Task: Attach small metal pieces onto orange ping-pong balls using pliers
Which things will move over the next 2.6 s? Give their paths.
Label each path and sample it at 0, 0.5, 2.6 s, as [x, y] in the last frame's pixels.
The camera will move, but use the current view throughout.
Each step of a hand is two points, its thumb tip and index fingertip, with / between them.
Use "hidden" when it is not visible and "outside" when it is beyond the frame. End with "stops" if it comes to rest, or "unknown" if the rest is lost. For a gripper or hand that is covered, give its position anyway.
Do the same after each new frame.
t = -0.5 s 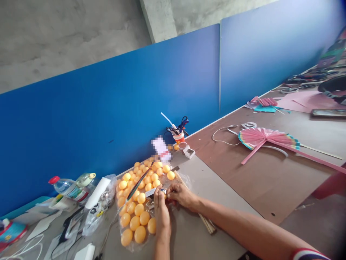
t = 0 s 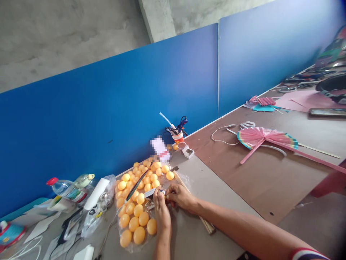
orange ping-pong ball with metal pieces: [163, 194] [163, 194] [151, 197]
right hand: [166, 199]/[168, 198] [164, 201]/[167, 198] [169, 221]/[165, 220]

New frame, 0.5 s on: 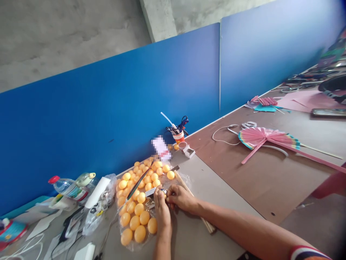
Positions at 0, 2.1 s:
orange ping-pong ball with metal pieces: [164, 194] [152, 196]
left hand: [158, 190]/[161, 187] [147, 191]/[151, 191]
right hand: [165, 201]/[168, 197] [170, 220]/[166, 219]

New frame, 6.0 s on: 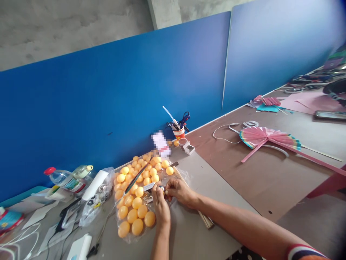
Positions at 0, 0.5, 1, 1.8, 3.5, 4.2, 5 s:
small hammer with wooden handle: [188, 188] [188, 188] [193, 197] [194, 192] [185, 191] stops
right hand: [164, 194]/[167, 193] [165, 193]/[168, 192] [176, 177]/[175, 177] [181, 177]/[177, 168] [171, 189]/[163, 179] [171, 190]/[162, 179] [172, 190]/[164, 182]

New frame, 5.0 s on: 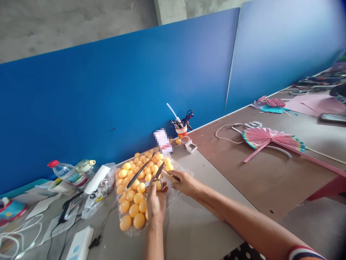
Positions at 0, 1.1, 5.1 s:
small hammer with wooden handle: [189, 190] [194, 190] [194, 201]
right hand: [173, 186]/[165, 179] [177, 177]/[171, 168] [173, 186]/[171, 185]

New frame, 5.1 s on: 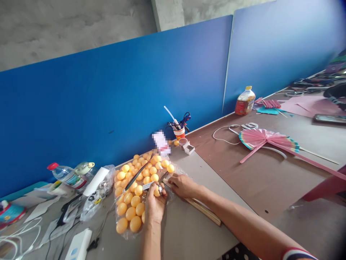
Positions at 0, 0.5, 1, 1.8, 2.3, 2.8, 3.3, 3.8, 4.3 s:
orange ping-pong ball with metal pieces: [157, 191] [143, 193] [139, 193] [143, 192] [146, 190] [149, 187] [148, 185] stops
left hand: [157, 183]/[157, 184] [138, 183]/[143, 187] [133, 185]/[137, 188] [136, 183]/[142, 188] unknown
right hand: [172, 188]/[170, 186] [173, 186]/[169, 185] [171, 183]/[165, 183] [163, 193]/[160, 195] [162, 186]/[164, 187] [158, 183]/[163, 188] stops

